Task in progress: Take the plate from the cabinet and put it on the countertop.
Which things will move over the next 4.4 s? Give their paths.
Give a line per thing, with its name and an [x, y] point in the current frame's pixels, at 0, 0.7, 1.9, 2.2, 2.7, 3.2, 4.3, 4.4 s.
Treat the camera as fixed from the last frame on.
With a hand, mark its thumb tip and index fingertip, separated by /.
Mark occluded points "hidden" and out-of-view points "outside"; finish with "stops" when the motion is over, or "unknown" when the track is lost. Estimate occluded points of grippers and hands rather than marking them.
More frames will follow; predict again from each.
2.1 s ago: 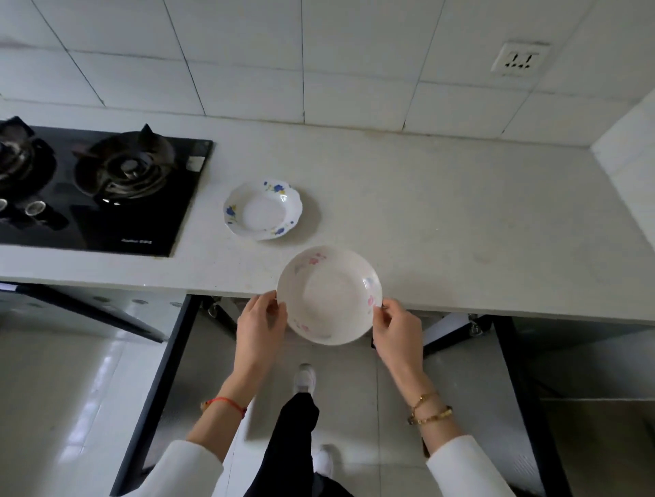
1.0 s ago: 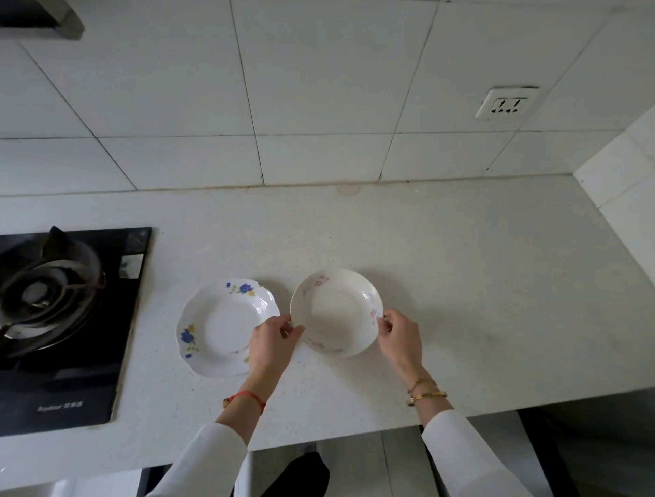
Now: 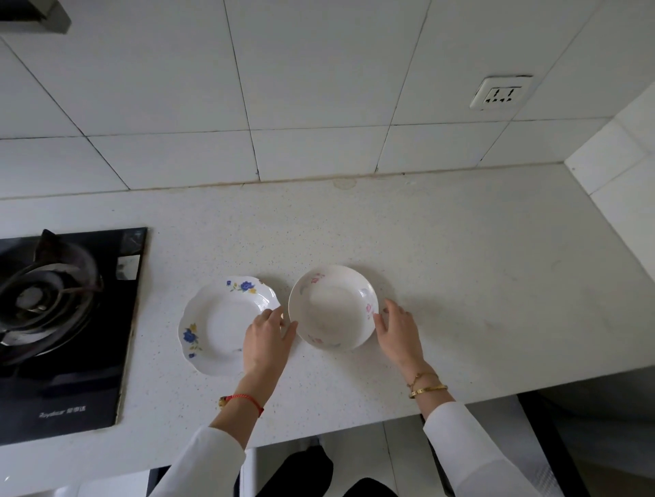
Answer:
white scalloped plate with red and orange pattern: hidden hidden hidden [381, 371] [381, 371] [381, 371] [372, 356] [373, 361]
left hand: [294, 322]/[288, 316] [311, 356]/[304, 324] outside [384, 496]/[378, 472] [345, 404]/[343, 390] [337, 369]/[335, 357] [342, 342]/[337, 343] [341, 347]/[338, 347]
right hand: [375, 313]/[384, 301] [426, 342]/[435, 309] outside/[524, 490] [470, 462]/[469, 439] [412, 382]/[415, 370] [402, 350]/[404, 342] [391, 333]/[392, 333] [392, 337]/[392, 337]

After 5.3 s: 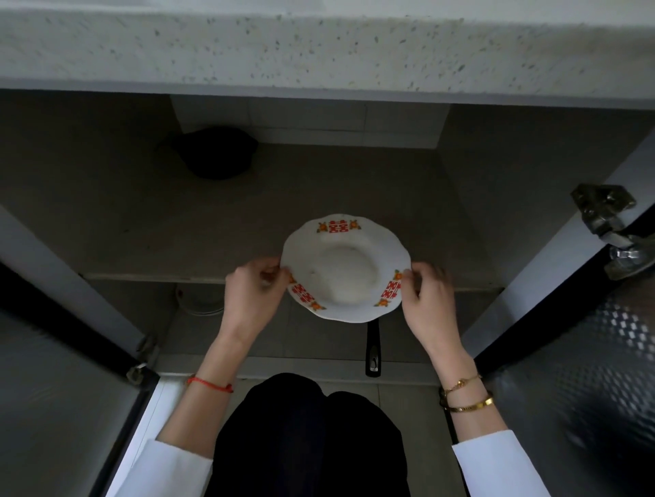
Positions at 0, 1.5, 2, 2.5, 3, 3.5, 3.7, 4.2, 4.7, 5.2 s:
white scalloped plate with red and orange pattern: [345, 268] [316, 244] [370, 260] hidden hidden hidden outside outside outside outside
left hand: [285, 267]/[285, 261] [255, 278]/[255, 272] [209, 373]/[207, 370] unknown
right hand: [407, 271]/[405, 272] [392, 279]/[390, 275] [479, 350]/[472, 352] unknown

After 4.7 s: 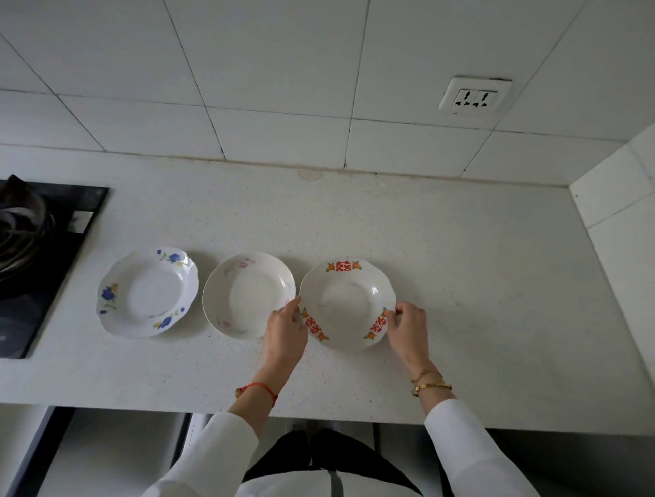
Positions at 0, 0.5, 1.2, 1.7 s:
left hand: [301, 323]/[298, 296] [307, 326]/[302, 301] [313, 334]/[307, 304] [312, 336]/[308, 308]
right hand: [388, 311]/[392, 313] [387, 315]/[398, 300] [384, 319]/[392, 304] [387, 320]/[394, 305]

